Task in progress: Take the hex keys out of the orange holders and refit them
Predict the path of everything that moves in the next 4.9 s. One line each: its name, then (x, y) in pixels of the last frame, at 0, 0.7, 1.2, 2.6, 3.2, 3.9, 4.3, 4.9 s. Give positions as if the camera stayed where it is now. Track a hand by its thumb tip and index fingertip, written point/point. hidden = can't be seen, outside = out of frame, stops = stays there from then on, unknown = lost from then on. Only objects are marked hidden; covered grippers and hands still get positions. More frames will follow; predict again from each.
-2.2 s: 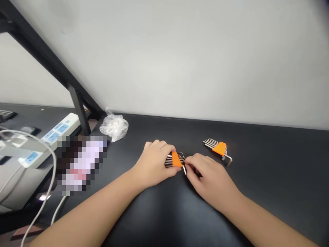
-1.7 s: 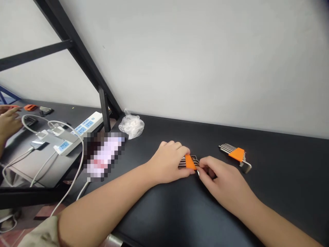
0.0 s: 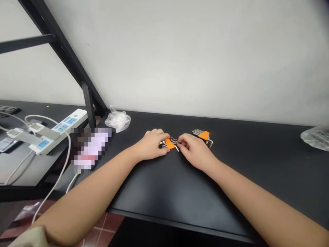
right hand: (181, 145)/(180, 145) (179, 150)/(178, 147) (179, 150)/(178, 148) (180, 147)/(180, 150) (176, 145)/(173, 149) (177, 144)/(177, 146) (178, 144)/(174, 142) (175, 141)/(177, 147)

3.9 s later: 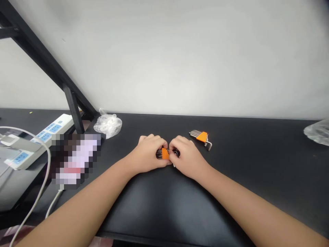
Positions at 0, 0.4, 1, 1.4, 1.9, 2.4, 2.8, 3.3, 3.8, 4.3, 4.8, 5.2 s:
orange hex key holder: (165, 154) (165, 154) (165, 150) (166, 154) (167, 151) (169, 147) (170, 148) (154, 147) (152, 146) (150, 143) (148, 141) (148, 141)
set of silver hex keys: (163, 154) (163, 154) (165, 152) (169, 154) (171, 153) (174, 150) (171, 147) (178, 142) (176, 151) (180, 148) (179, 152) (181, 156)
left hand: (170, 163)/(166, 153) (167, 160)/(163, 153) (167, 154)/(167, 149) (171, 153)/(169, 149) (170, 148)/(169, 145) (171, 144)/(169, 142) (175, 150)/(170, 142) (159, 146)/(157, 140) (157, 146)/(154, 141) (165, 148)/(166, 141) (176, 165)/(181, 154) (176, 163)/(181, 160)
right hand: (173, 151)/(173, 154) (173, 151)/(170, 149) (169, 149)/(173, 156) (170, 155)/(173, 158) (166, 148)/(166, 150) (172, 140)/(171, 146) (172, 140)/(171, 146) (181, 134)/(183, 143) (182, 140)/(187, 145) (193, 144)/(190, 147) (189, 146)/(184, 148) (190, 150)/(187, 152)

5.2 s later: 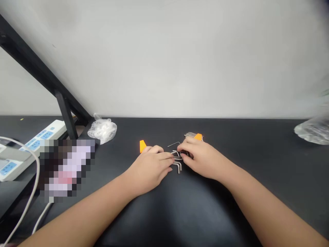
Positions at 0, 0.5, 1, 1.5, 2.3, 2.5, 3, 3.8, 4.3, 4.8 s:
set of silver hex keys: (176, 161) (175, 165) (176, 168) (176, 167) (176, 169) (175, 167) (174, 166) (173, 168) (171, 169) (173, 167)
left hand: (171, 168)/(176, 165) (171, 166)/(174, 169) (173, 169)/(174, 169) (172, 169)/(175, 167) (172, 167)/(173, 169) (170, 164)/(172, 167) (168, 160)/(168, 166) (173, 171)/(169, 168) stops
right hand: (185, 153)/(182, 156) (186, 164)/(183, 164) (189, 167)/(186, 169) (188, 167)/(189, 170) (187, 163)/(191, 169) (191, 166)/(192, 174) (184, 162)/(184, 169) (183, 159)/(178, 163) (178, 162)/(175, 170) (188, 156)/(187, 160)

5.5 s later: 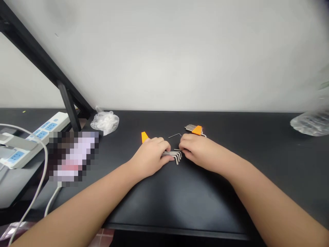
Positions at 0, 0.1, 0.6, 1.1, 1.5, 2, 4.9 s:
set of silver hex keys: (173, 155) (173, 154) (173, 154) (173, 154) (174, 154) (174, 154) (173, 143)
right hand: (187, 149)/(187, 156) (188, 149)/(187, 155) (186, 147)/(180, 151) (184, 147)/(178, 153) (196, 142)/(186, 144) (191, 147)/(189, 150) (191, 132)/(186, 124)

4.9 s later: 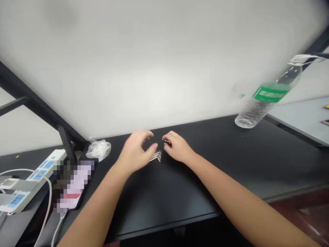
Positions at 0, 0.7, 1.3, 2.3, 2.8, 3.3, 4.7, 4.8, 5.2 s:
set of silver hex keys: (156, 156) (158, 152) (158, 151) (158, 152) (155, 151) (153, 147) stops
orange hex key holder: hidden (171, 145) (172, 141) (172, 141) (171, 142) (170, 144) (160, 158) (160, 158) (158, 160)
set of silver hex keys: hidden (167, 144) (168, 141) (168, 141) (168, 141) (167, 144) (163, 155) stops
right hand: (167, 145)/(162, 140) (173, 148)/(168, 142) (168, 153)/(167, 154) (171, 151)/(165, 153) (175, 144)/(171, 139) (173, 149)/(169, 144) (158, 145)/(158, 149) stops

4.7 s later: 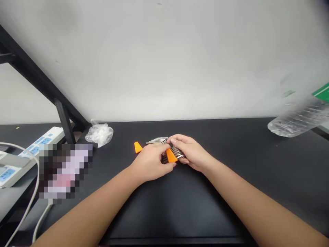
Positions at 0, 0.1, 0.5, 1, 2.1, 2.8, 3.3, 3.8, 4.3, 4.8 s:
orange hex key holder: (171, 156) (171, 156) (167, 159) (167, 158) (168, 158) (165, 163) (164, 163) (163, 162) (151, 158) (148, 149)
set of silver hex keys: (175, 153) (176, 153) (174, 154) (173, 153) (175, 154) (174, 161) (171, 157) (166, 158) (170, 158) (176, 158)
left hand: (173, 163)/(166, 161) (173, 164)/(168, 161) (169, 166)/(164, 163) (169, 165)/(161, 161) (171, 165)/(168, 157) (168, 171)/(165, 162) (165, 162)/(162, 164) (160, 165)/(163, 159) (152, 160)/(154, 154) (169, 170)/(169, 163)
right hand: (170, 139)/(169, 144) (171, 139)/(170, 144) (170, 140)/(168, 146) (171, 139)/(175, 148) (182, 151)/(178, 153) (182, 158)/(177, 160) (176, 158)/(175, 161) (177, 158)/(174, 160) (183, 159)/(179, 160) (188, 165)/(190, 161)

